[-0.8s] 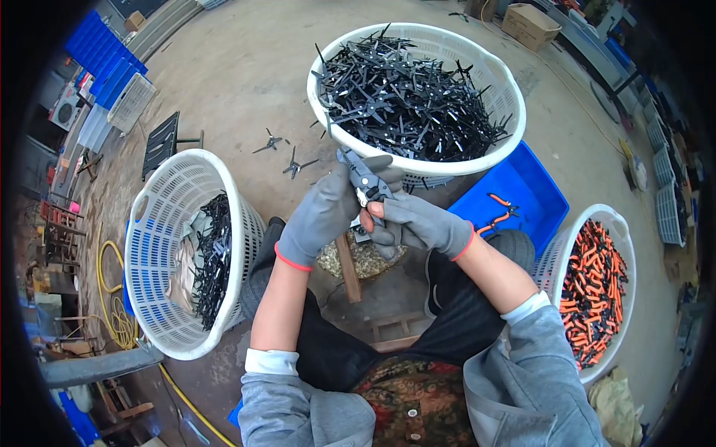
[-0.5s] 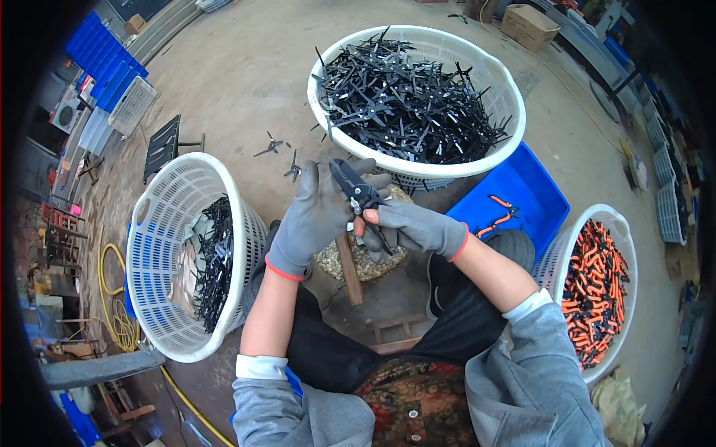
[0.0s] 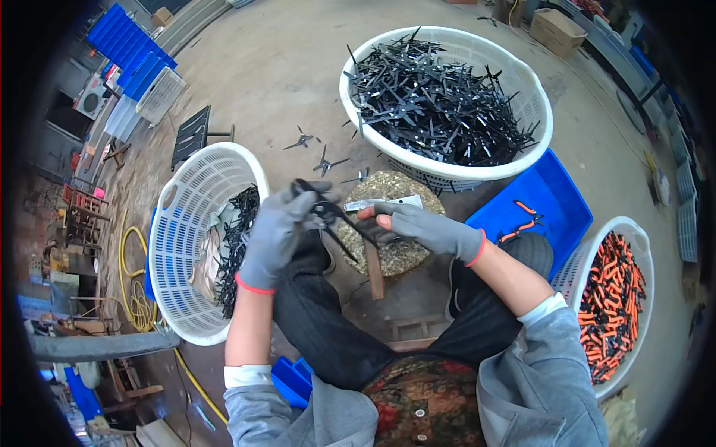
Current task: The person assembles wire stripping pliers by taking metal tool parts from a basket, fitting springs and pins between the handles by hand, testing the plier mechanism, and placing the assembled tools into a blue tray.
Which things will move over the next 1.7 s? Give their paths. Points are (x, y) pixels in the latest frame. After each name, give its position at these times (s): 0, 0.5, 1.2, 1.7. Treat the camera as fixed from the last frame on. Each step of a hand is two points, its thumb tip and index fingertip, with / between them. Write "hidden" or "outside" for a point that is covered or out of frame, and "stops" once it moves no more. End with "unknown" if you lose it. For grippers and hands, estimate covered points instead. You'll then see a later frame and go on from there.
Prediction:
black metal wire stripping pliers: (324, 209) (393, 204) (443, 146) (425, 156)
left hand: (309, 190)/(324, 187) (387, 184)/(398, 175) (382, 173)/(397, 169) (386, 176)/(403, 174)
right hand: (380, 220)/(362, 218) (402, 218)/(382, 234) (425, 165)/(421, 176) (415, 177)/(410, 190)

